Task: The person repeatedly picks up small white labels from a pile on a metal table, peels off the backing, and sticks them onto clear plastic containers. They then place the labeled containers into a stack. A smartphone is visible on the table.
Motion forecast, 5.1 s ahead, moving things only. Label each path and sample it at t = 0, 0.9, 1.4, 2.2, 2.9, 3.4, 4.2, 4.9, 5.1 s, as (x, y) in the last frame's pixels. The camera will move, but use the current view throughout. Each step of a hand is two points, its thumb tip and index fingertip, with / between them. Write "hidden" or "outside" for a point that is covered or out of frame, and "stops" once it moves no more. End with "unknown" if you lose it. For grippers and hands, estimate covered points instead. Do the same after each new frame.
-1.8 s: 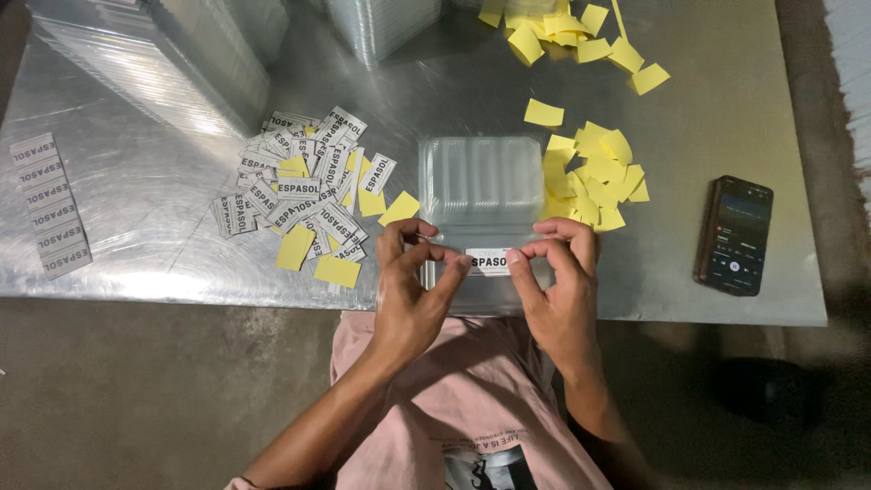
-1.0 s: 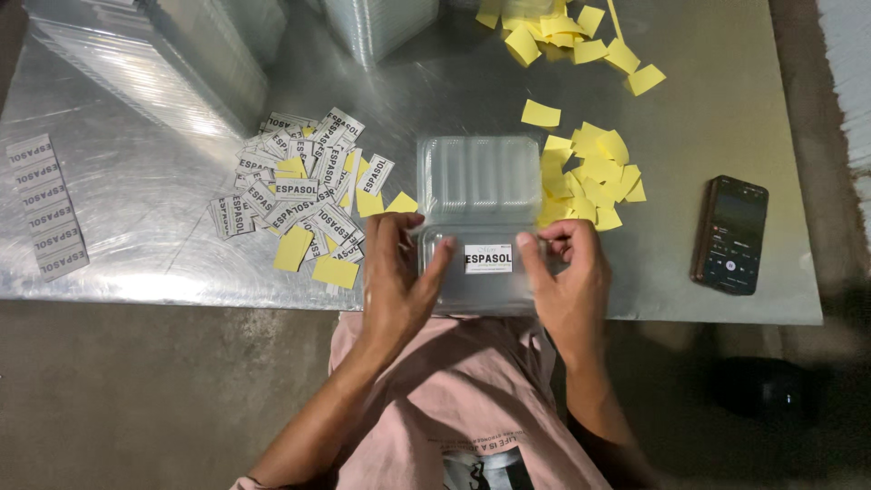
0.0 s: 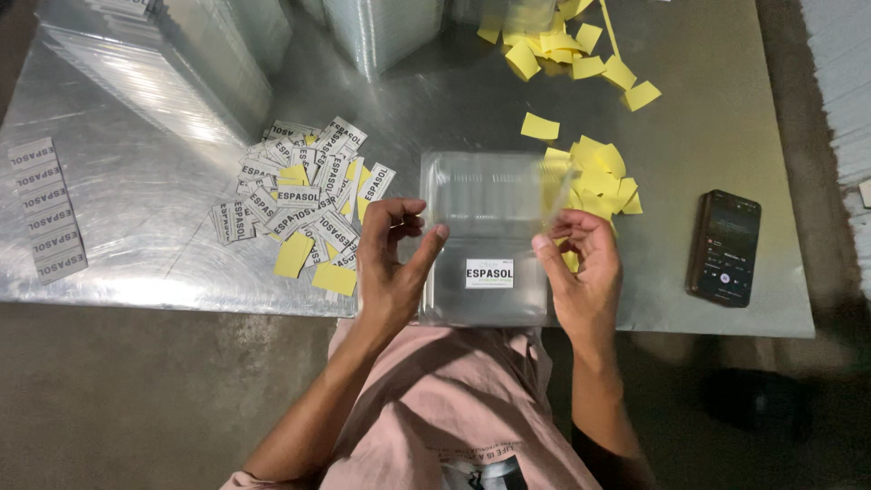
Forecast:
clear plastic clamshell container: (487, 238) hidden hidden hidden hidden (108, 15) stops
white ESPASOL label: (489, 274) hidden hidden hidden hidden (107, 6) stops
white ESPASOL label: (298, 196) (298, 196) (298, 196) (296, 196) (431, 252) (493, 281) (498, 278) (486, 259) (505, 271)
yellow label backing: hidden hidden hidden hidden hidden hidden (504, 280) (507, 276) (546, 253)
right hand: (537, 240)/(557, 218) (571, 242)/(569, 231) (553, 248)/(555, 235) (540, 255)/(537, 247) (500, 269)/(498, 256) (510, 284)/(522, 266) (521, 283)/(539, 267) (521, 280)/(544, 276) (570, 246)/(585, 243)

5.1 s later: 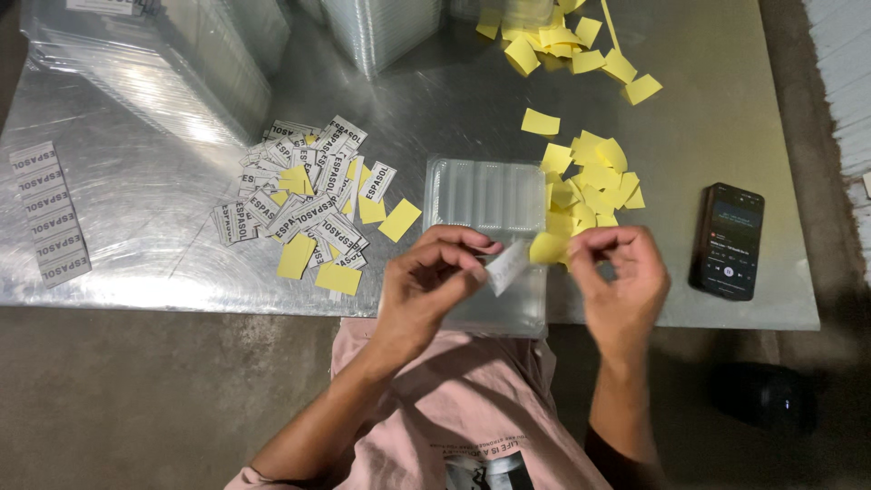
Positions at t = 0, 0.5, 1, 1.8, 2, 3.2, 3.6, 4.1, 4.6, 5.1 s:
clear plastic clamshell container: (485, 245) (485, 245) (485, 245) (485, 245) (485, 245) (483, 226) (483, 235) (479, 230) (465, 242) (433, 239)
white ESPASOL label: (506, 267) (502, 246) (491, 268) (490, 279) (491, 279) (493, 259) (492, 266) (477, 274) hidden hidden
yellow label backing: (548, 248) (575, 247) (575, 247) hidden hidden hidden hidden hidden hidden hidden
left hand: (478, 272)/(481, 274) (491, 278)/(470, 252) (479, 281)/(460, 262) (475, 278)/(464, 273) (473, 278)/(463, 272) (457, 253)/(421, 222) (455, 189)/(420, 163) (463, 195)/(410, 154) (512, 226)/(423, 137) (464, 224)/(404, 134)
right hand: (572, 240)/(587, 236) (505, 285)/(516, 277) (514, 279)/(528, 275) (509, 274)/(525, 276) (508, 273)/(525, 274) (539, 253)/(556, 233) (532, 185)/(546, 165) (550, 184)/(551, 167) (545, 195)/(552, 176) (573, 179)/(573, 164)

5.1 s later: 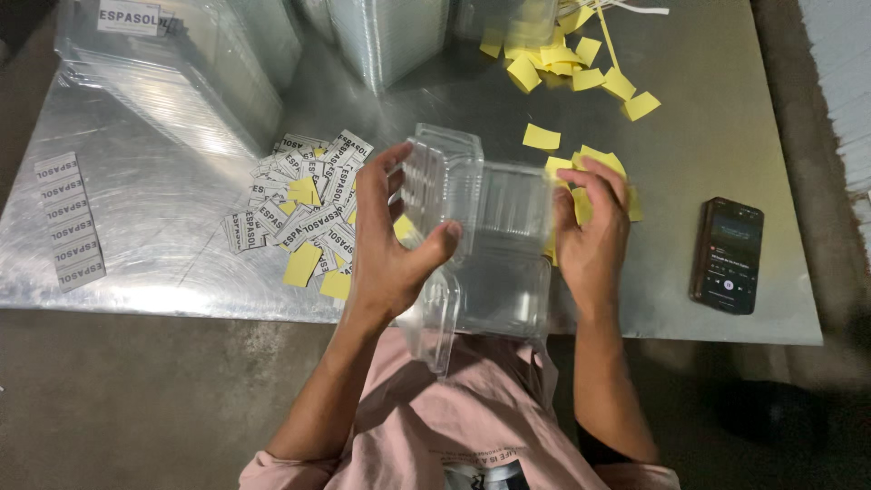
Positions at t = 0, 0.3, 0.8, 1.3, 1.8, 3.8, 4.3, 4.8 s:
clear plastic clamshell container: (433, 248) (456, 254) (460, 259) (454, 255) (366, 244) (125, 21) stops
clear plastic clamshell container: hidden hidden hidden hidden (487, 242) (523, 200) (528, 184) (478, 211)
left hand: (461, 232)/(405, 148) (485, 270)/(433, 156) (492, 290)/(451, 195) (488, 290)/(449, 193) (400, 295)/(341, 198) (328, 56)/(301, 0) (441, 226)/(440, 222) (442, 199)/(427, 180)
right hand: (567, 191)/(566, 176) (521, 236)/(509, 234) (545, 256)/(537, 228) (548, 251)/(538, 242) (610, 230)/(598, 227) (556, 214)/(553, 184) (590, 159)/(599, 140) (578, 259)/(592, 220)

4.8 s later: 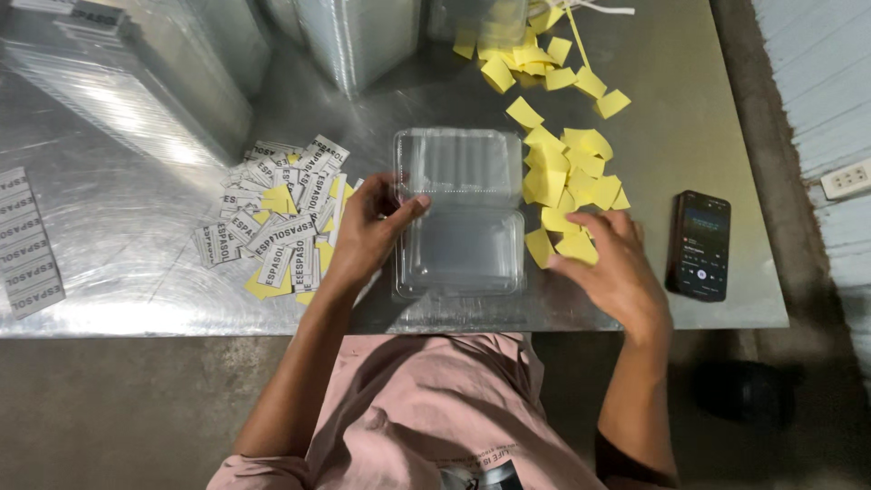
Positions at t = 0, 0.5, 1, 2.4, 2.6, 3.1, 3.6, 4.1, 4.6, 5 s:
clear plastic clamshell container: (459, 211) (471, 213) (466, 240) (478, 231) stops
white ESPASOL label: hidden hidden hidden (470, 248) (470, 248) (471, 254) (476, 253) (475, 255) (496, 255) (435, 240)
yellow label backing: hidden hidden hidden hidden hidden hidden hidden hidden (523, 249) (544, 205)
left hand: (423, 200)/(407, 181) (438, 197)/(413, 187) (408, 208)/(395, 205) (469, 271)/(471, 260) (476, 272)/(478, 261) (482, 280)/(489, 265) (487, 281)/(490, 264) (491, 281)/(491, 264) (470, 270)/(469, 268) (427, 255)/(427, 254)
right hand: (559, 257)/(572, 218) (544, 198)/(549, 181) (524, 221)/(539, 215) (508, 266)/(515, 252) (505, 268)/(520, 255) (504, 274)/(525, 263) (513, 274)/(537, 264) (510, 274)/(532, 262) (541, 246)/(555, 240) (555, 245)/(554, 232)

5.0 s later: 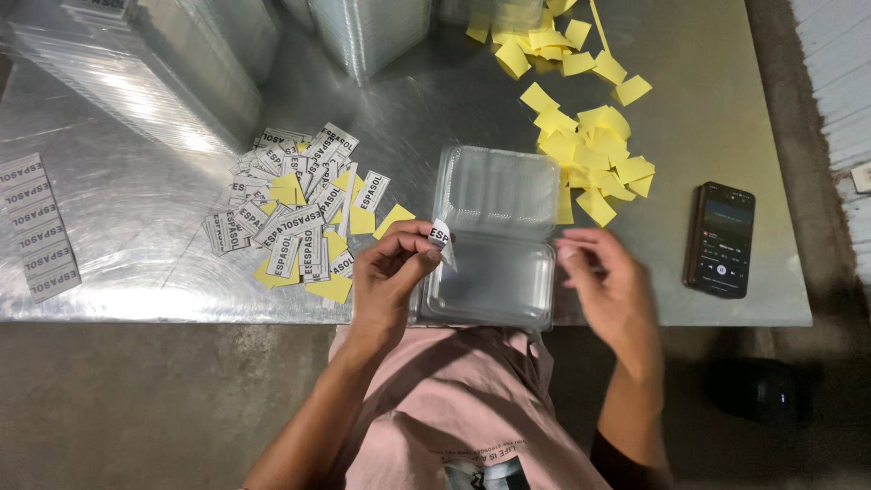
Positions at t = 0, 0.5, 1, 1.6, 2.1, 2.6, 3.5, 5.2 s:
white ESPASOL label: (442, 241) (471, 260) (499, 272) (491, 265) (487, 269) (486, 269) (490, 270) hidden
left hand: (434, 256)/(434, 255) (476, 276)/(466, 255) (478, 281)/(467, 276) (468, 274)/(459, 270) (468, 287)/(460, 281) (468, 282)/(459, 280) (446, 263)/(421, 253) unknown
right hand: (565, 247)/(565, 233) (489, 290)/(502, 277) (520, 274)/(530, 271) (515, 270)/(523, 267) (511, 267)/(520, 266) (505, 262)/(517, 259) (538, 256)/(551, 244) (524, 290)/(518, 279)

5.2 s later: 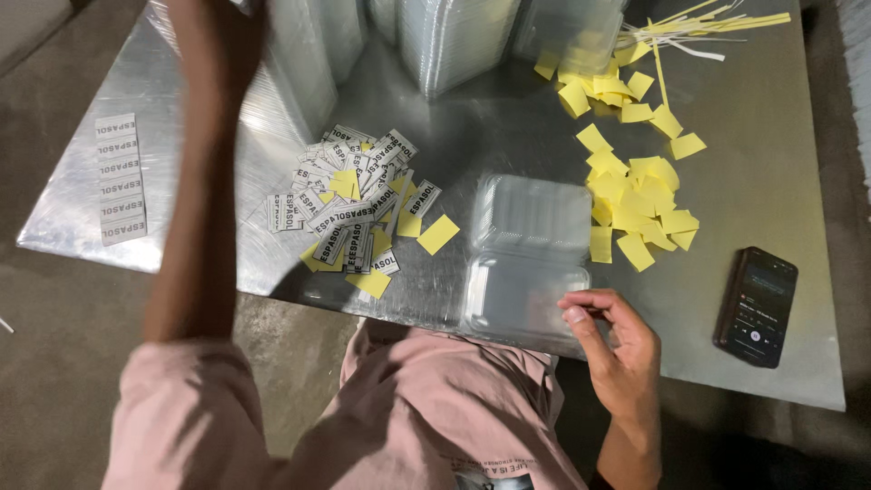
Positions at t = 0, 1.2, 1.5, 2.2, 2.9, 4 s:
white ESPASOL label: hidden (354, 166) (394, 182) (518, 290) (532, 292) (534, 297)
right hand: (572, 311)/(568, 299) (559, 308)/(554, 298) (538, 309)/(531, 300) (531, 298)/(533, 269) (552, 304)/(561, 295) (560, 306)/(587, 305)

